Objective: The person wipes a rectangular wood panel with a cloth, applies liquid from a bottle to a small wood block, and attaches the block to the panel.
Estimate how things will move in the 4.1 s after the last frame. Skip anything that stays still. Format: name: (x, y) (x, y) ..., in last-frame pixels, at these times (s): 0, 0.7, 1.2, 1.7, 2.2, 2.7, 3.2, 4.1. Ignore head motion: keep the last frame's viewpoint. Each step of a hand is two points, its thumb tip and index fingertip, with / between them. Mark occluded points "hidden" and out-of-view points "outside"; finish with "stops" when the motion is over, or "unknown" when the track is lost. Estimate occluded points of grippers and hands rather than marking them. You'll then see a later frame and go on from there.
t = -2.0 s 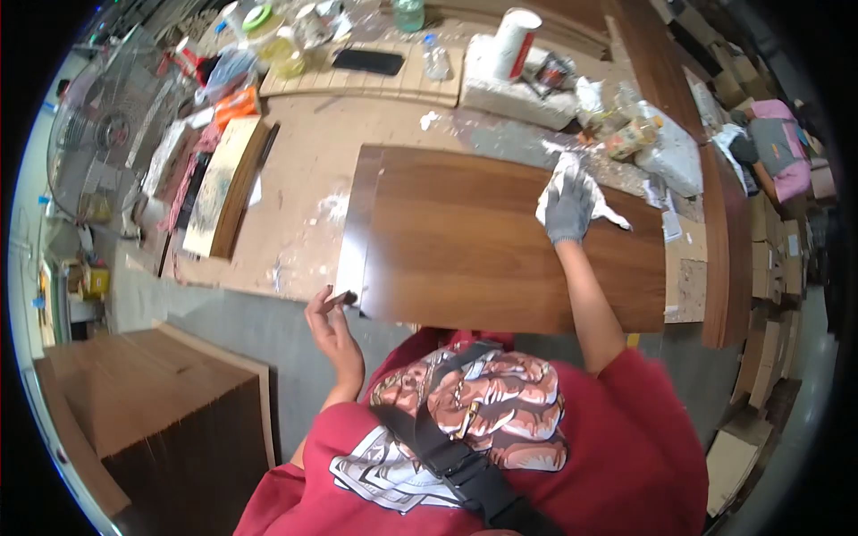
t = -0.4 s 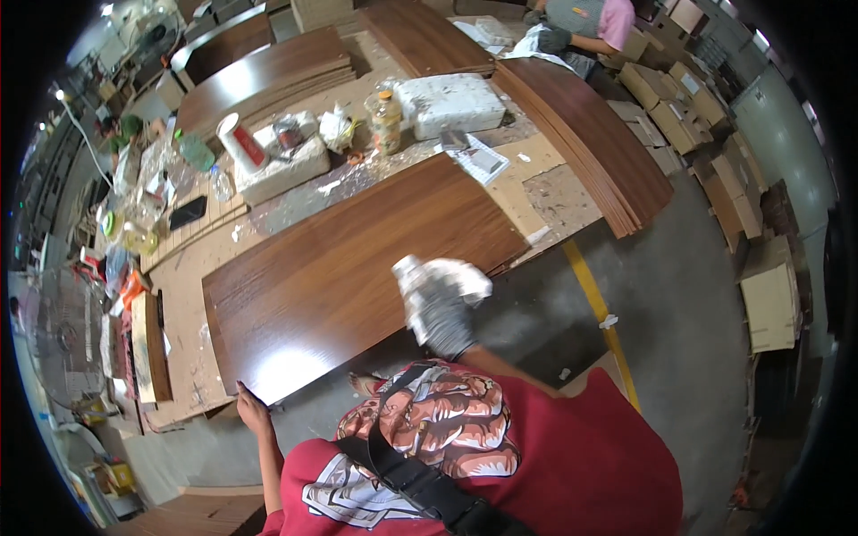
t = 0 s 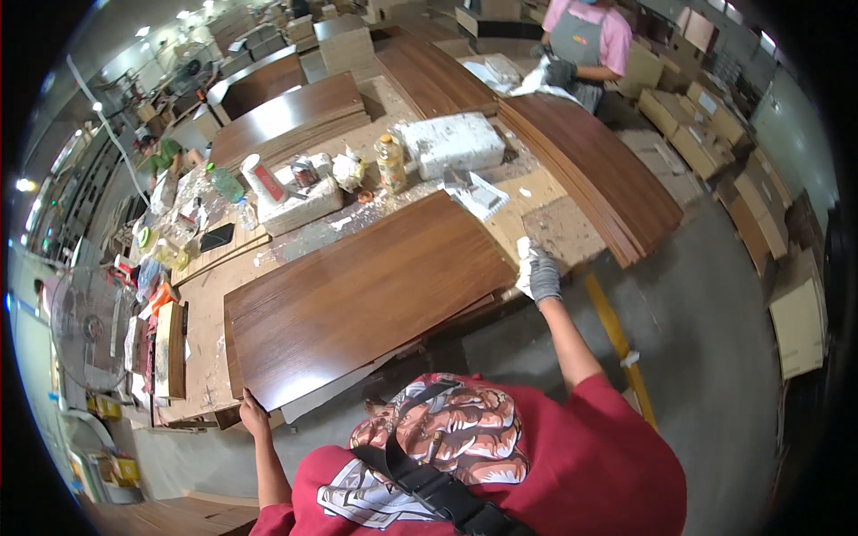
brown wood panel: (369, 297) (346, 313) (335, 293) (345, 275) (351, 308) (364, 287) (369, 264) (330, 266)
stained white cloth: (526, 265) (484, 251) (508, 248) (527, 248) (533, 248) (603, 178) (267, 241) (524, 158)
left hand: (243, 390)/(259, 407) (240, 393)/(254, 404) (215, 391)/(241, 393) (224, 348)/(228, 341) (200, 360)/(202, 346) (148, 340)/(153, 332) (156, 317)/(162, 305) (162, 297)/(172, 289)
right hand: (526, 252)/(521, 252) (480, 234)/(481, 236) (507, 223)/(502, 215) (539, 224)/(532, 226) (542, 226)/(531, 216) (614, 187)/(608, 172) (256, 285)/(253, 261) (502, 159)/(502, 141)

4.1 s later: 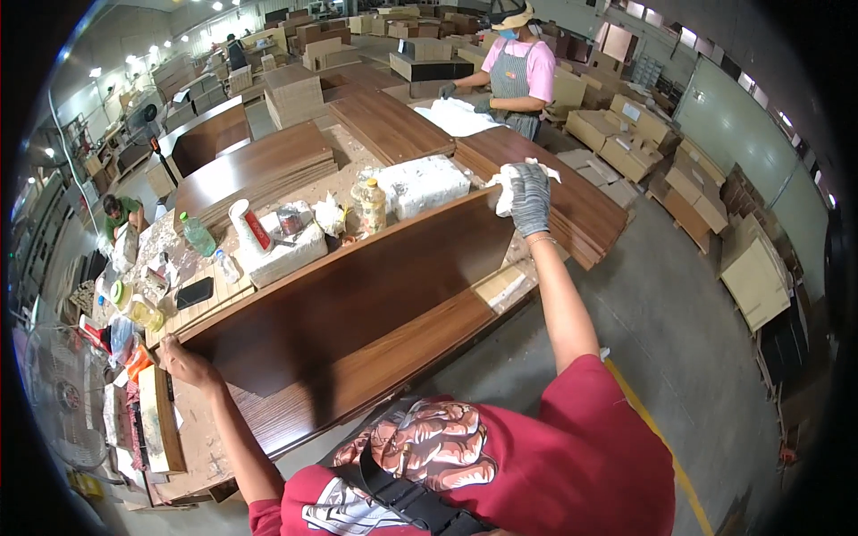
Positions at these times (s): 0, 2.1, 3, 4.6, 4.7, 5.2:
brown wood panel: (362, 292) (350, 355) (357, 349) stops
stained white cloth: (516, 184) (399, 286) (490, 290) (381, 336) (338, 375) (304, 336)
left hand: (162, 343)/(171, 334) (264, 474)/(258, 460) (230, 475)/(228, 468) (266, 426)/(242, 431) (271, 430)/(247, 437) (265, 442)/(243, 444)
right hand: (498, 186)/(496, 171) (398, 319)/(388, 299) (496, 294)/(484, 289) (383, 362)/(367, 353) (353, 398)/(332, 392) (297, 370)/(289, 344)

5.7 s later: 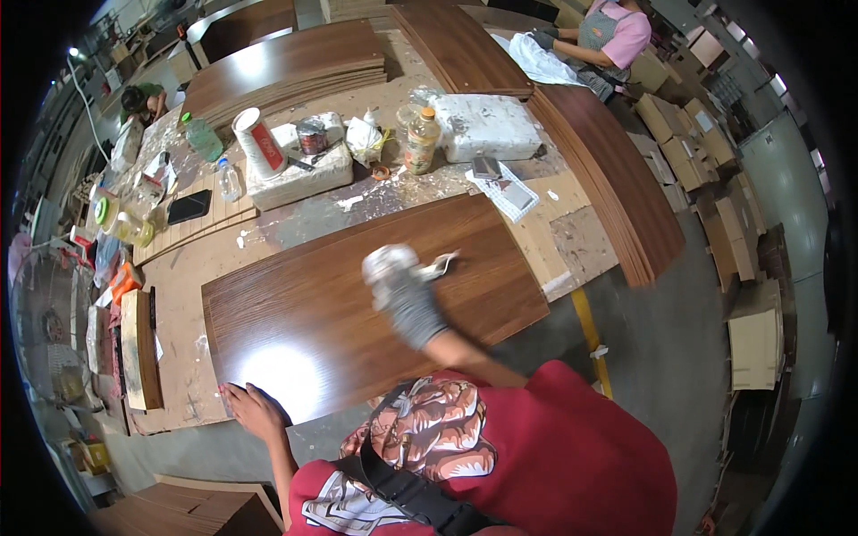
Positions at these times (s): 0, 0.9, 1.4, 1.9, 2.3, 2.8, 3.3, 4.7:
stained white cloth: (398, 268) (472, 285) (376, 352) (554, 282) (550, 296) (414, 341) (217, 399) (521, 263)
right hand: (383, 291)/(383, 275) (457, 296)/(449, 287) (387, 366)/(375, 350) (552, 301)/(545, 281) (535, 309)/(533, 293) (412, 388)/(391, 365) (244, 407)/(217, 391) (523, 280)/(518, 265)

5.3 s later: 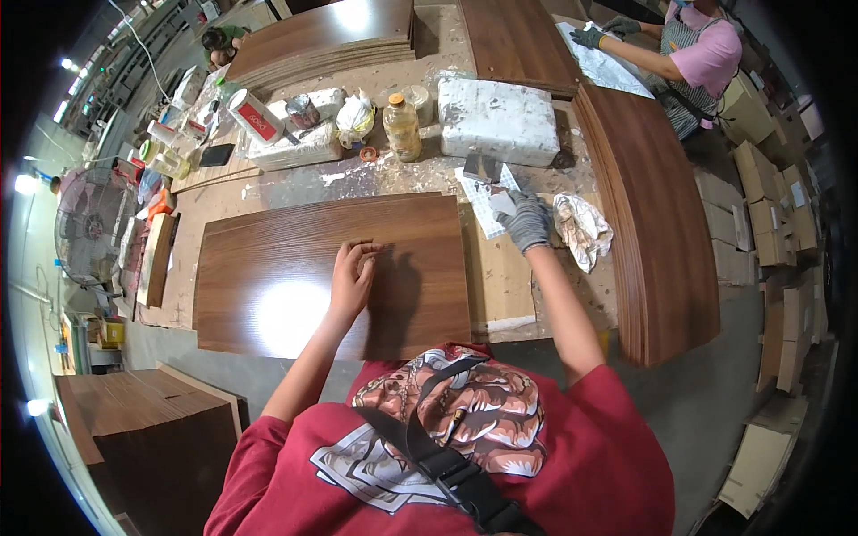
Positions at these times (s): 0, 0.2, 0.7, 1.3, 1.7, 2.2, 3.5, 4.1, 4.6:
small brown and white block: (501, 204) (498, 198) (467, 203) (466, 203) (473, 322) (465, 284) hidden (373, 317) (289, 240)
left hand: (368, 258)/(374, 247) (383, 243)/(380, 221) (388, 243)/(379, 220) (393, 243)/(382, 218) unknown
right hand: (500, 214)/(512, 192) (502, 210)/(510, 189) (470, 218)/(469, 197) (470, 215)/(471, 197) (483, 325)/(482, 303) (468, 294)/(475, 271) (483, 389)/(490, 370) (376, 332)/(386, 305) (316, 219)/(318, 194)

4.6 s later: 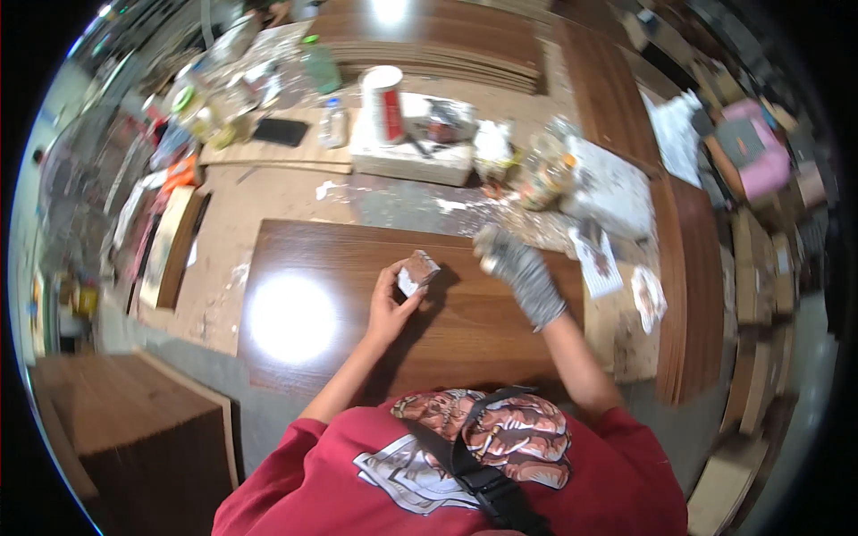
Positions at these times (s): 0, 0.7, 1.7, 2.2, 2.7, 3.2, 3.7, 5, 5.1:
small brown and white block: (417, 272) (398, 267) (394, 162) (404, 212) (419, 205) (409, 207) (413, 208) (424, 215) (421, 214)
white and red paper cup: (383, 105) (367, 104) (387, 178) stops
thin metal blade: (420, 146) hidden hidden hidden (424, 111) (394, 111) (397, 111) (461, 195) (447, 208)
left hand: (421, 290)/(408, 263) (407, 285)/(382, 259) (393, 178)/(377, 151) (405, 227)/(389, 197) (416, 222)/(402, 190) (408, 224)/(393, 193) (411, 224)/(399, 194) (422, 229)/(412, 203) (417, 230)/(408, 205)
right hand: (484, 266)/(483, 235) (359, 99)/(378, 64) (405, 150)/(410, 130) (417, 148)/(434, 146) (426, 112)/(423, 111) (401, 105)/(395, 100) (406, 103)/(402, 97) (473, 181)/(472, 182) (463, 207)/(464, 206)

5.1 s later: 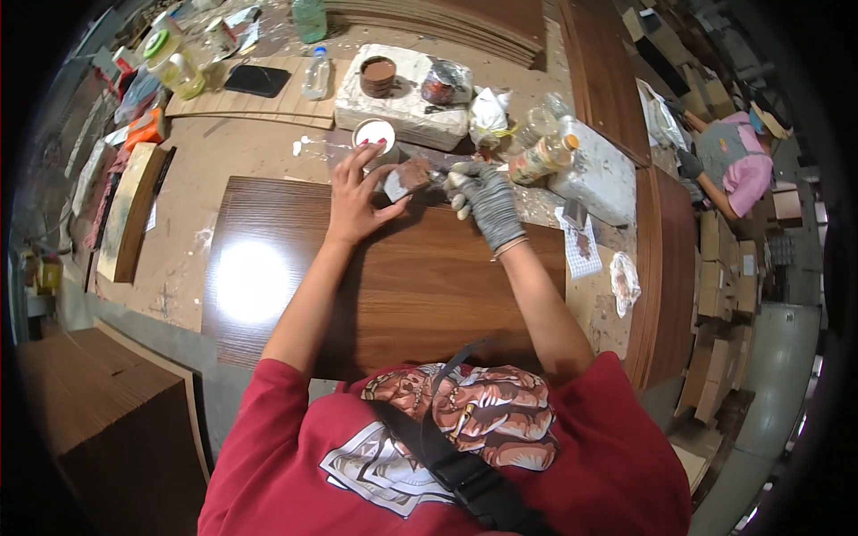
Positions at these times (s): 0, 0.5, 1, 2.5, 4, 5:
small brown and white block: (408, 178) (405, 181) (407, 179) (391, 180) (392, 180) (354, 168)
white and red paper cup: (375, 142) (379, 144) (376, 142) (366, 141) (370, 142) (409, 68)
thin metal blade: (437, 174) (426, 182) (429, 177) (425, 161) (415, 100) hidden
left hand: (401, 196)/(394, 167) (406, 197)/(399, 167) (401, 197)/(397, 167) (389, 196)/(381, 167) (393, 194)/(381, 169) (363, 179)/(339, 151)
right hand: (455, 175)/(455, 173) (442, 207)/(442, 199) (441, 194)/(441, 190) (427, 188)/(428, 183) (430, 115)/(427, 103) (415, 62)/(448, 26)

